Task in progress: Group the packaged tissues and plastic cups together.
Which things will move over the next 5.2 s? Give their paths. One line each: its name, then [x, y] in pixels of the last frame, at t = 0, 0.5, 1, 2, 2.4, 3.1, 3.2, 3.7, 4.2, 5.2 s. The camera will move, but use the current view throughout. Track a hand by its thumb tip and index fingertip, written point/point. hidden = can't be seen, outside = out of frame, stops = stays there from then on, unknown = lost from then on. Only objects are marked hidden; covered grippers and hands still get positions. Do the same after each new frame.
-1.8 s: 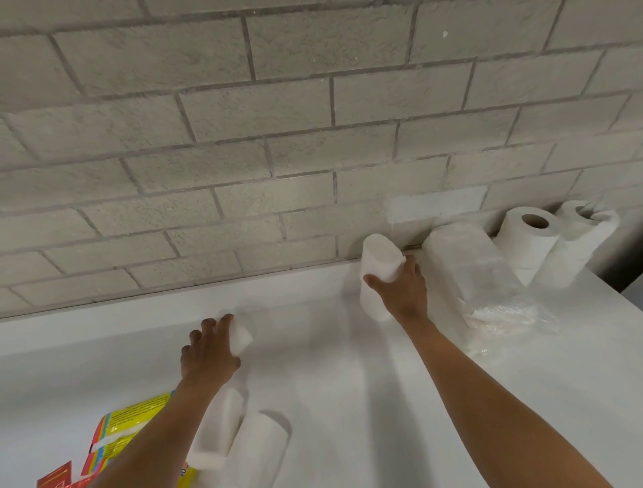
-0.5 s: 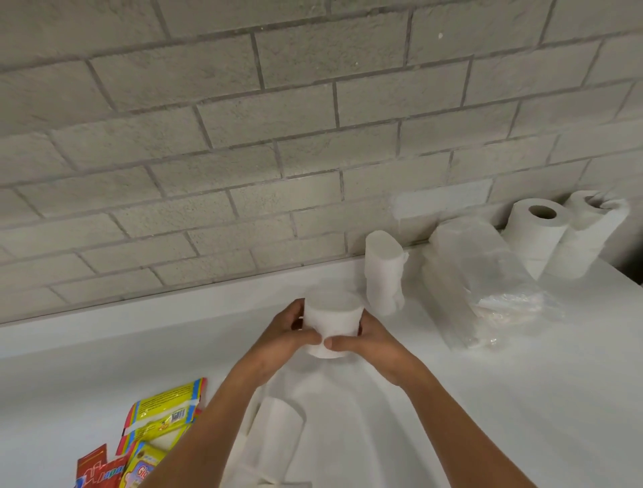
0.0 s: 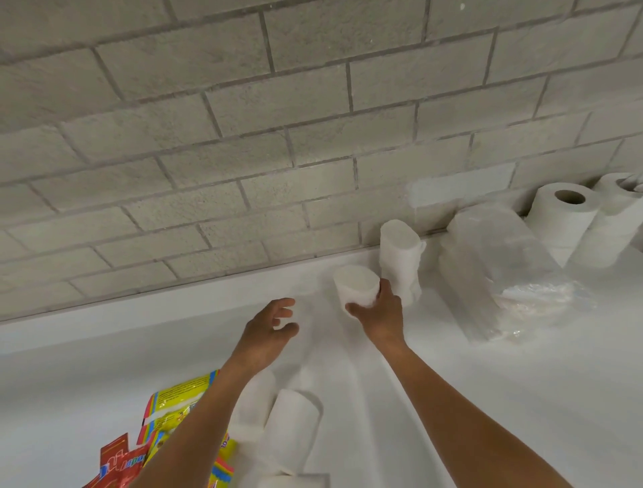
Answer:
white tissue roll: [255, 405] [255, 405] [254, 406] [348, 332] [365, 268] [358, 258] stops
white tissue roll: [289, 430] [289, 430] [289, 430] [289, 430] [289, 430] [259, 422] [260, 423] [280, 390] [324, 348] [323, 290]
left hand: [296, 324]/[295, 302] [264, 347]/[265, 328] [278, 382]/[254, 354] [335, 336]/[322, 279] [286, 371]/[279, 337] [274, 402]/[259, 372] [274, 403]/[259, 371] [292, 383]/[279, 348] [321, 348]/[306, 302] [272, 410]/[270, 384]
right hand: [345, 306]/[370, 284] [347, 300]/[381, 286] [349, 327]/[382, 308] [344, 339]/[353, 301] [355, 277]/[380, 252] [349, 266]/[377, 248] [347, 267]/[377, 249] [340, 339]/[353, 315] [323, 365]/[334, 328] [319, 303]/[341, 283]

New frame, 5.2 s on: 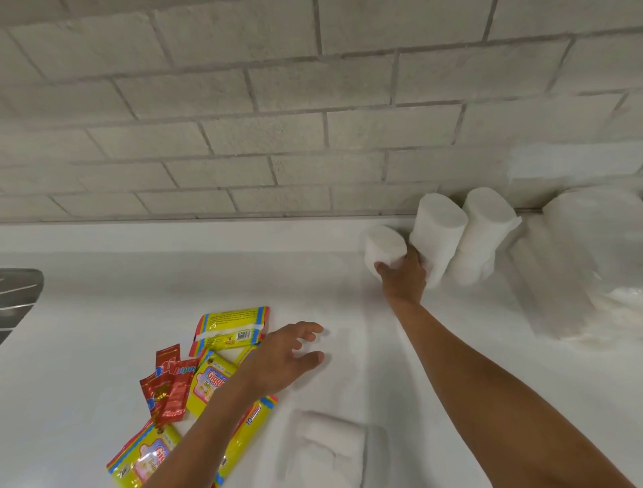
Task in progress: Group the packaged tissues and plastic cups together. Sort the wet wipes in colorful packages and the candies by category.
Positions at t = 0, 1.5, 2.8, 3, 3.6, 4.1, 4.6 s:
white tissue roll: [327, 451] [344, 403] [386, 215] stops
yellow wet wipes pack: [231, 331] [231, 331] [231, 331] [231, 331] [231, 331] [231, 331] [241, 323]
left hand: [321, 355]/[322, 330] [361, 408]/[341, 365] [318, 330]/[318, 312] [312, 330]/[313, 314] [285, 362]/[285, 342] [232, 325]/[236, 299] [241, 330]/[242, 296]
right hand: [377, 263]/[403, 246] [372, 365]/[370, 348] [377, 231]/[407, 211] [376, 232]/[408, 215] [367, 301]/[400, 277] [337, 364]/[345, 346] [301, 342]/[311, 329]

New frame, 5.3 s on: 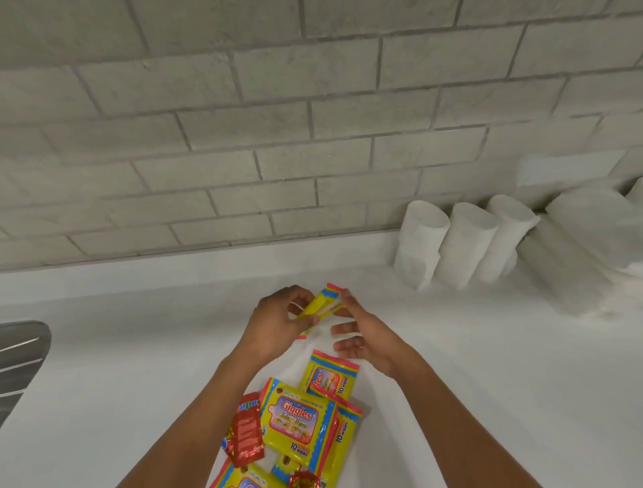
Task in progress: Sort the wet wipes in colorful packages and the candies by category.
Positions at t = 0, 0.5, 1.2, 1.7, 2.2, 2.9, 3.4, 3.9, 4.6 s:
yellow wet wipes pack: [320, 306] [345, 293] [359, 288] [354, 286] [360, 290] stops
yellow wet wipes pack: [295, 420] [295, 420] [295, 420] [295, 420] [302, 424] [311, 370] [342, 314] [359, 277] [356, 281]
left hand: [316, 319]/[314, 305] [320, 317]/[323, 303] [297, 334]/[301, 322] [293, 339]/[298, 329] [311, 419]/[315, 373] [315, 364]/[311, 355] [330, 301]/[328, 293] [299, 333]/[303, 319] [314, 365]/[308, 350]
right hand: [343, 290]/[330, 315] [353, 293]/[357, 284] [360, 295]/[372, 283] [360, 289]/[372, 284] [352, 336]/[352, 330] [361, 337]/[356, 339] [352, 318]/[348, 308] [367, 277]/[371, 274] [371, 287]/[378, 280]

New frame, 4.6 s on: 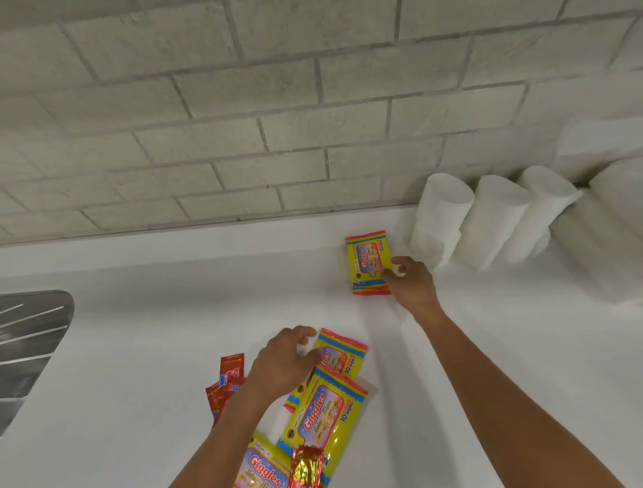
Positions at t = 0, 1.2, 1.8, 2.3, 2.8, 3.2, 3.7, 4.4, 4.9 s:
yellow wet wipes pack: [323, 417] [331, 369] [344, 285] [334, 265] [323, 271] stops
yellow wet wipes pack: [333, 362] [333, 362] [333, 362] [333, 362] [333, 362] [328, 378] [334, 382] [327, 318] [326, 262]
left hand: [321, 345]/[316, 330] [334, 333]/[328, 328] [294, 302]/[295, 288] [272, 323]/[277, 313] [280, 333]/[282, 324] [326, 366]/[306, 340] [347, 385]/[312, 336] [300, 333]/[291, 310] [280, 350]/[278, 329]
right hand: [384, 267]/[392, 260] [359, 359]/[354, 356] [354, 290]/[348, 282] [340, 272]/[339, 271] [335, 264]/[343, 267] [342, 313]/[346, 299] [368, 382]/[375, 364] [338, 330]/[333, 321] [337, 265]/[339, 246]

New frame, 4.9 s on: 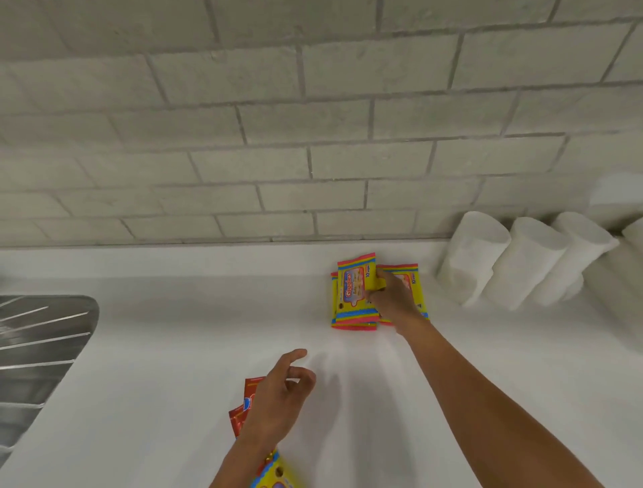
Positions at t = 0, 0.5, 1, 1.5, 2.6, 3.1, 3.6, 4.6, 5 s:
yellow wet wipes pack: [275, 475] [275, 475] [275, 475] outside [323, 480] [325, 423] [357, 326] [358, 295] [359, 294]
left hand: [309, 376]/[308, 354] [300, 380]/[305, 366] [285, 445]/[301, 411] outside/[263, 461] [330, 473]/[278, 415] [320, 420]/[309, 395] [321, 368]/[315, 345] [274, 395]/[280, 383] [291, 390]/[279, 373]
right hand: [368, 293]/[369, 274] [364, 298]/[369, 298] [347, 355]/[348, 337] [333, 435]/[332, 412] [337, 449]/[342, 427] [348, 414]/[339, 412] [368, 328]/[364, 325] [383, 303]/[379, 304] [385, 379]/[386, 366]

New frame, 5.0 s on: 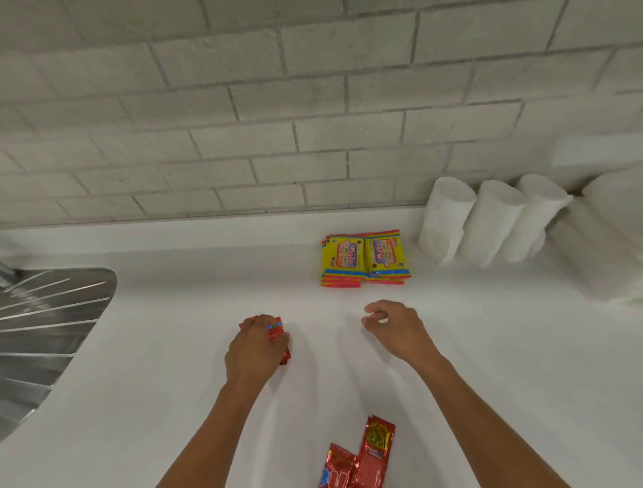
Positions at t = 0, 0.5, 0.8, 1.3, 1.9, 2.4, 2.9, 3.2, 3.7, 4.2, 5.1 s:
red and gold candy packet: [374, 453] [374, 453] [375, 458] [374, 460] [274, 317] [231, 290] [220, 267] [225, 262] [228, 258] [212, 255] [212, 255]
red and gold candy packet: [278, 337] [278, 337] [278, 337] [278, 337] [278, 337] [278, 337] [278, 337] [257, 330] [263, 328] [248, 303] [204, 283]
left hand: [283, 332]/[274, 320] [283, 343]/[274, 322] [284, 343]/[284, 325] [281, 342]/[284, 325] [248, 297]/[258, 294] [231, 285]/[242, 279] [219, 267]/[219, 263] [221, 261]/[223, 253] [227, 268]/[227, 254] [228, 288]/[234, 281] [218, 269]/[217, 259]
right hand: [363, 319]/[365, 310] [364, 371]/[369, 352] [367, 421]/[383, 396] [360, 441]/[377, 433] [291, 309]/[283, 304] [251, 282]/[244, 275] [269, 305]/[267, 299] [265, 324]/[273, 310] [264, 340]/[286, 318] [266, 308]/[266, 305] [228, 311]/[236, 296]

